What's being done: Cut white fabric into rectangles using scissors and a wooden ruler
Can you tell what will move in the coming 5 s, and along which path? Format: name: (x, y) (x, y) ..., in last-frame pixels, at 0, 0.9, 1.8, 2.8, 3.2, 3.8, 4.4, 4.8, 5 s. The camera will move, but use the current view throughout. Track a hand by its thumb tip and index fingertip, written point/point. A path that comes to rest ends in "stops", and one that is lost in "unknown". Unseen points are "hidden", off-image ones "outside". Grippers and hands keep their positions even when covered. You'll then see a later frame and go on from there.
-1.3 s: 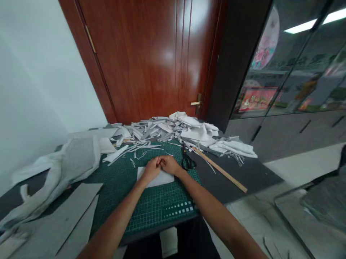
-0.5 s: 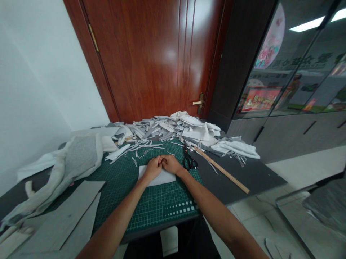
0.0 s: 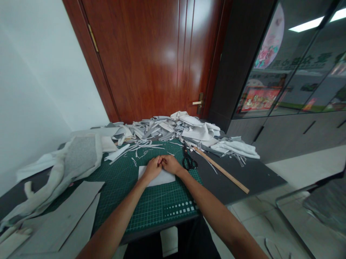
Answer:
white fabric rectangle: (159, 176) (159, 176) (159, 176) (157, 179) (156, 181) (152, 182) (151, 187) stops
wooden ruler: (221, 169) (221, 169) (221, 169) (220, 168) (229, 169) (219, 150) (170, 149) (162, 169) (163, 170)
left hand: (158, 164)/(162, 163) (152, 160)/(152, 153) (134, 169)/(134, 170) (154, 176)/(160, 172) (155, 177)/(159, 172) (154, 179)/(160, 174) (139, 163)/(141, 154) (145, 171)/(148, 167) (148, 175)/(153, 172)
right hand: (163, 163)/(158, 165) (186, 156)/(191, 153) (194, 164)/(195, 162) (207, 157)/(210, 156) (220, 164)/(221, 162) (215, 145)/(217, 147) (168, 145)/(168, 147) (152, 169)/(150, 171) (156, 172)/(153, 169)

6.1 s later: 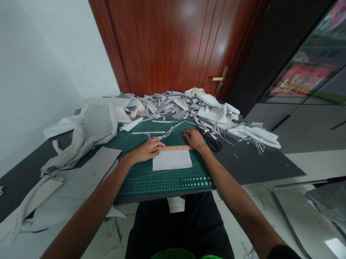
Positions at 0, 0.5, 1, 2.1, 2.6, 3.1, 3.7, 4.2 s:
small pink chalk piece: (184, 135) (182, 135) (177, 135) (154, 150) (153, 151) (153, 151) (154, 150) (157, 150)
left hand: (161, 150)/(166, 148) (161, 148)/(165, 147) (162, 147)/(165, 147) (158, 147)/(160, 149) stops
right hand: (185, 134)/(184, 134) (182, 134)/(181, 135) (177, 135)/(177, 136) (154, 150)/(154, 151) (153, 150)/(153, 151) (154, 150)/(153, 151) (156, 150)/(155, 151) (157, 150)/(158, 151)

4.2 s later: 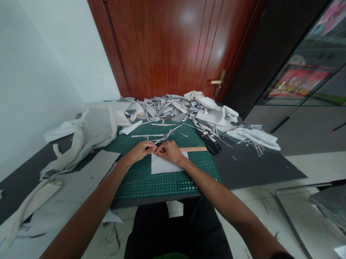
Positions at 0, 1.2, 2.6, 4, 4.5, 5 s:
wooden ruler: (177, 150) (176, 149) (176, 150) (169, 143) (158, 140) (158, 139)
small pink chalk piece: (155, 153) (163, 153) (185, 151) (185, 144) stops
left hand: (156, 149)/(157, 151) (158, 148)/(160, 150) (157, 148)/(160, 150) (154, 146)/(155, 144) (156, 145)/(156, 142) (163, 158)/(159, 152)
right hand: (156, 153)/(156, 154) (164, 152)/(163, 153) (186, 153)/(186, 153) (210, 142)/(210, 142) (212, 147)/(218, 146) (219, 148)/(223, 145)

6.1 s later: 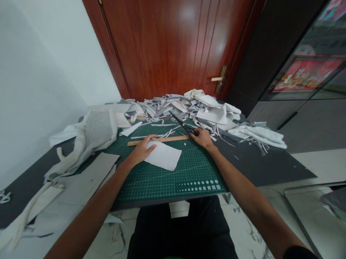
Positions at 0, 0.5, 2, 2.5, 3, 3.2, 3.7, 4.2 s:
white fabric rectangle: (162, 155) (171, 157) (185, 161) (184, 160) (192, 160) stops
wooden ruler: (159, 140) (159, 140) (159, 140) (159, 140) (154, 135) (151, 134) (151, 137) (181, 162)
black scissors: (185, 127) (177, 133) (178, 131) (180, 130) (186, 126) (192, 123) (192, 123) (200, 118)
left hand: (157, 145)/(157, 137) (167, 151)/(170, 145) (181, 159)/(189, 163) (172, 147)/(174, 140) (159, 136)/(162, 136) (154, 134)/(157, 136) (155, 139)/(155, 140) (174, 159)/(177, 161)
right hand: (190, 133)/(192, 135) (184, 139)/(186, 141) (183, 138)/(186, 140) (186, 136)/(188, 138) (191, 133)/(192, 134) (194, 130)/(195, 131) (195, 130)/(196, 132) (198, 128)/(199, 132)

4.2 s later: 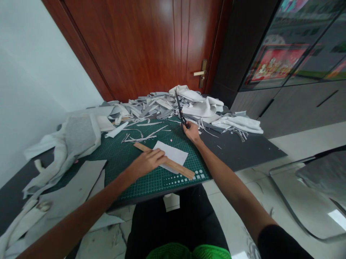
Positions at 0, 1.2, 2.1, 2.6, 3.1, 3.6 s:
white fabric rectangle: (171, 155) (171, 155) (163, 162) (165, 162) stops
black scissors: (182, 115) (184, 116) (187, 123) stops
left hand: (159, 157)/(162, 159) (171, 161)/(169, 163) (165, 164)/(169, 165) (155, 160)/(157, 157) (153, 163)/(154, 161) (158, 159)/(160, 157)
right hand: (182, 124)/(184, 128) (182, 121)/(186, 129) (186, 130)/(191, 137) stops

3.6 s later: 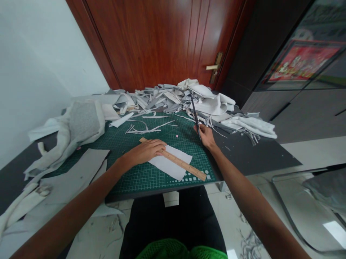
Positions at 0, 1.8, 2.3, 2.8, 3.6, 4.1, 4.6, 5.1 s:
white fabric rectangle: (170, 160) (162, 161) stops
wooden ruler: (171, 158) (158, 157) stops
black scissors: (196, 119) (195, 119) (194, 118) (194, 121) (191, 122) (187, 128) (181, 128) (182, 128)
right hand: (194, 125)/(198, 133) (193, 124)/(197, 131) (193, 125)/(196, 132) (192, 127)/(197, 134) (190, 129)/(196, 135) (189, 134)/(194, 137) (186, 133)/(189, 132) (187, 134)/(189, 133)

